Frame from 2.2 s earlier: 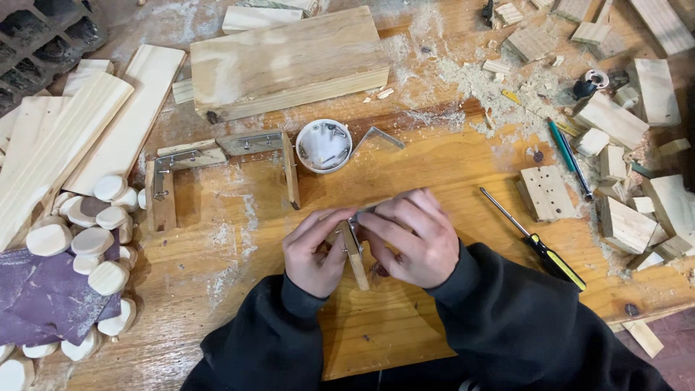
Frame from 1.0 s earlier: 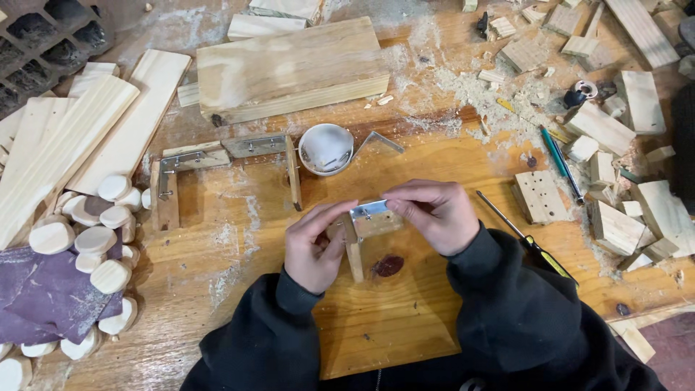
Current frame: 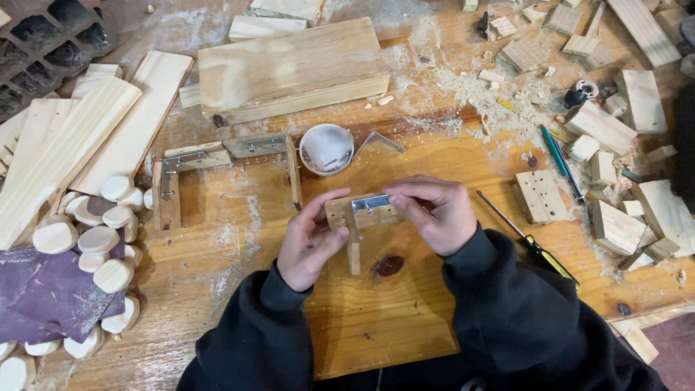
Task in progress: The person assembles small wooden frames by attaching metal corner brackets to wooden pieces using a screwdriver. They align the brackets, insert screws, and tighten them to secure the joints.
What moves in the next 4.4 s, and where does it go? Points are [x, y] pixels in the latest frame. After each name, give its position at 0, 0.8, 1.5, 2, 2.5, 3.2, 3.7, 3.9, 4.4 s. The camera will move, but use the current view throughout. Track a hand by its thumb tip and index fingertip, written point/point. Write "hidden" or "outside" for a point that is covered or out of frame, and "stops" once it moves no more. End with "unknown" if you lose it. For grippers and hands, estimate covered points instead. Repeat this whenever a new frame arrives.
L-shaped wooden corner piece with metal bracket: [357, 219] [356, 224] [359, 224] [385, 229] [458, 224] [414, 218] [358, 224] stops
black and yellow screwdriver: [530, 241] [530, 241] [530, 241] [530, 241] [529, 240] [482, 252] [428, 278] [432, 274] [428, 278]
small metal screw: [369, 210] [367, 219] [368, 219] [391, 226] [462, 224] [419, 214] [362, 219] stops
left hand: [351, 230]/[350, 188] [375, 286]/[357, 204] [380, 270]/[362, 204] [401, 273]/[384, 211] [471, 268]/[455, 208] [434, 256]/[409, 199] [390, 264]/[352, 208] stops
right hand: [392, 196]/[386, 194] [389, 199]/[381, 204] [387, 197]/[379, 200] [414, 269]/[410, 256] [544, 262]/[546, 250] [514, 267]/[508, 249] [433, 295]/[434, 276] [431, 289]/[431, 272] [423, 297]/[438, 282]

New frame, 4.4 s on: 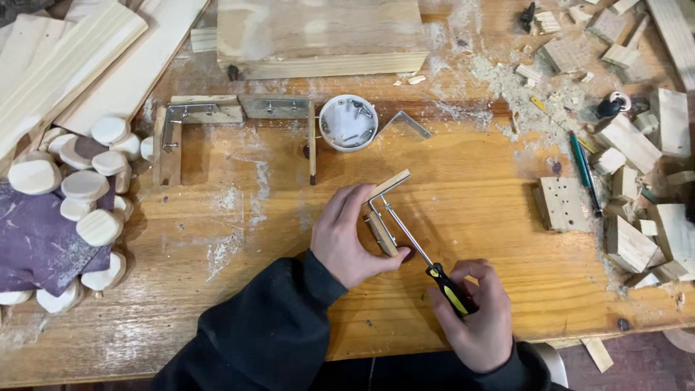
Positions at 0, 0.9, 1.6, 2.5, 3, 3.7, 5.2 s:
L-shaped wooden corner piece with metal bracket: [378, 210] [384, 213] [387, 216] [389, 218] [389, 216] [389, 224] [390, 225]
black and yellow screwdriver: [434, 270] [438, 273] [433, 277] [439, 279] [442, 275] [438, 270] [444, 285]
small metal screw: [384, 201] [389, 207] [390, 210] [393, 211] [394, 207] [396, 215] [395, 220]
left hand: [407, 248]/[374, 190] [411, 251]/[380, 194] [413, 255]/[383, 197] [413, 256]/[387, 197] [419, 261]/[388, 194] [410, 267]/[395, 196] [411, 275]/[395, 200]
right hand: [435, 289]/[454, 276] [436, 283]/[447, 273] [442, 285]/[434, 269] [451, 284]/[434, 269] [439, 287]/[436, 264] [445, 290]/[439, 264] [455, 290]/[434, 268]

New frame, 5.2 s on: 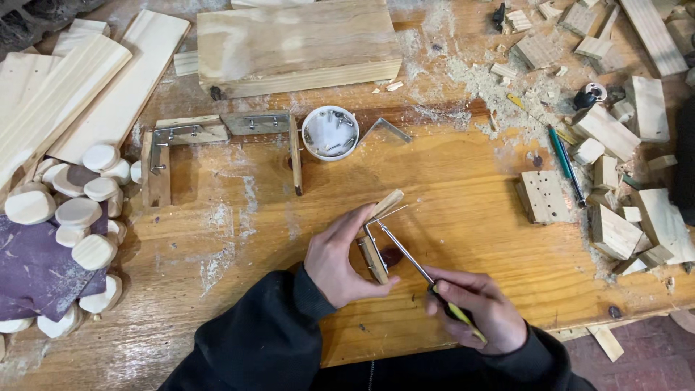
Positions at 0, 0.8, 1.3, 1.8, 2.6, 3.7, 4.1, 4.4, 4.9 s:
L-shaped wooden corner piece with metal bracket: [372, 231] [372, 227] [371, 227] [375, 217] [383, 225] [387, 248] [385, 250] stops
black and yellow screwdriver: [433, 286] [438, 274] [430, 279] [484, 251] [516, 237] stops
left hand: [397, 278]/[376, 206] [396, 273]/[372, 202] [394, 268]/[373, 203] [403, 266]/[372, 191] [402, 287]/[390, 202] [379, 224]/[392, 227] stops
right hand: [443, 291]/[422, 269] [438, 282]/[441, 265] [437, 284]/[421, 275] [481, 264]/[486, 244] [427, 205]/[419, 191] [404, 212]/[399, 204] [400, 214]/[395, 209] [400, 218]/[395, 210] [401, 220]/[395, 212]

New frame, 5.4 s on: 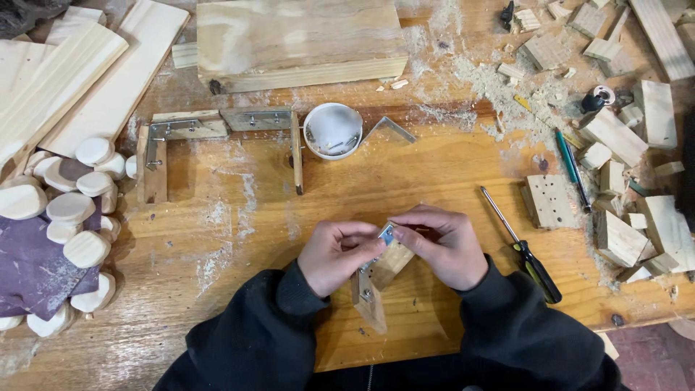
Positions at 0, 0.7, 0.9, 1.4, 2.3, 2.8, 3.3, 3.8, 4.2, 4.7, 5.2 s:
L-shaped wooden corner piece with metal bracket: [379, 269] [355, 232] [350, 227] [351, 224] [349, 224] [359, 239] [363, 255] [362, 249] [364, 249] [370, 250] [377, 253]
small metal screw: hidden hidden hidden hidden hidden hidden [360, 207] [364, 211] [365, 213] [370, 215] [385, 222]
left hand: [391, 245]/[391, 231] [354, 210]/[352, 202] [345, 204]/[347, 195] [345, 200]/[352, 196] [340, 199]/[341, 189] [354, 210]/[357, 195] [357, 221]/[358, 208] [356, 221]/[355, 206] [358, 219]/[357, 204] [365, 220]/[363, 205] [374, 223]/[373, 211]
right hand: [395, 233]/[390, 222] [374, 158]/[368, 148] [351, 133]/[343, 134] [337, 141]/[334, 142] [321, 118]/[312, 122] [360, 189]/[355, 184] [378, 214]/[363, 215] [373, 220]/[367, 216] [374, 221]/[371, 221] [382, 218]/[386, 232] [406, 251]/[408, 263]

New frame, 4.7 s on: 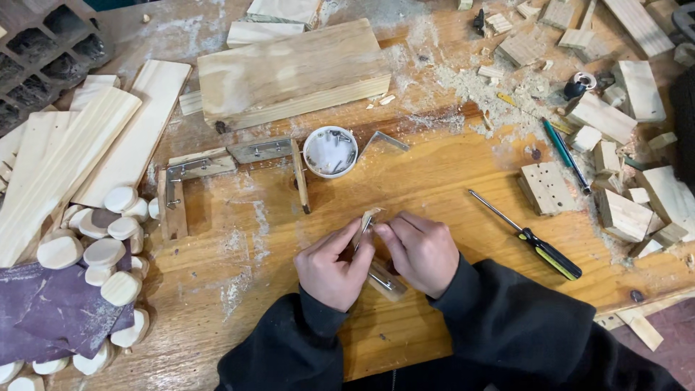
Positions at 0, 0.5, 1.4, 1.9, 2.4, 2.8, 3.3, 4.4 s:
L-shaped wooden corner piece with metal bracket: [375, 257] [382, 260] [456, 246] [403, 252] [374, 267] stops
black and yellow screwdriver: [526, 235] [526, 235] [528, 237] [494, 261] [453, 279] [459, 279] [458, 278] [455, 286]
small metal screw: [371, 225] [385, 229] [476, 223] [417, 225] [386, 237] stops
left hand: [367, 230]/[363, 216] [376, 232]/[373, 220] [464, 222]/[468, 212] [407, 228]/[409, 216] [375, 238]/[375, 229] stops
right hand: [383, 226]/[390, 239] [409, 254]/[413, 265] [519, 263]/[539, 234] [498, 273]/[489, 256] [460, 293]/[453, 271] [466, 293]/[458, 271] [462, 290]/[463, 275] [452, 299]/[456, 278]

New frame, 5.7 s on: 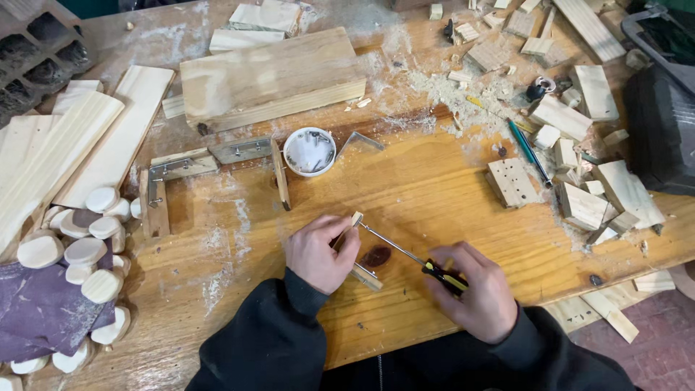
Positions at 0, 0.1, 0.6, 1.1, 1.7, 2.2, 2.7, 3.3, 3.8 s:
black and yellow screwdriver: [429, 266] [428, 265] [427, 265] [427, 267] [429, 268] [431, 268] [426, 270] [490, 234] [492, 221]
left hand: [352, 230]/[352, 219] [352, 231]/[353, 219] [353, 230]/[354, 218] [354, 230]/[354, 221] [355, 230]/[355, 221] [353, 232]/[354, 236] [353, 229]/[354, 222] [365, 238]/[363, 223] [367, 236]/[362, 225]
right hand: [427, 278]/[430, 259] [431, 269]/[431, 261] [430, 272]/[421, 260] [434, 276]/[423, 256] [433, 280]/[425, 260] [430, 275]/[428, 260] [431, 266]/[418, 269] [488, 241]/[488, 227] [467, 238]/[466, 223]

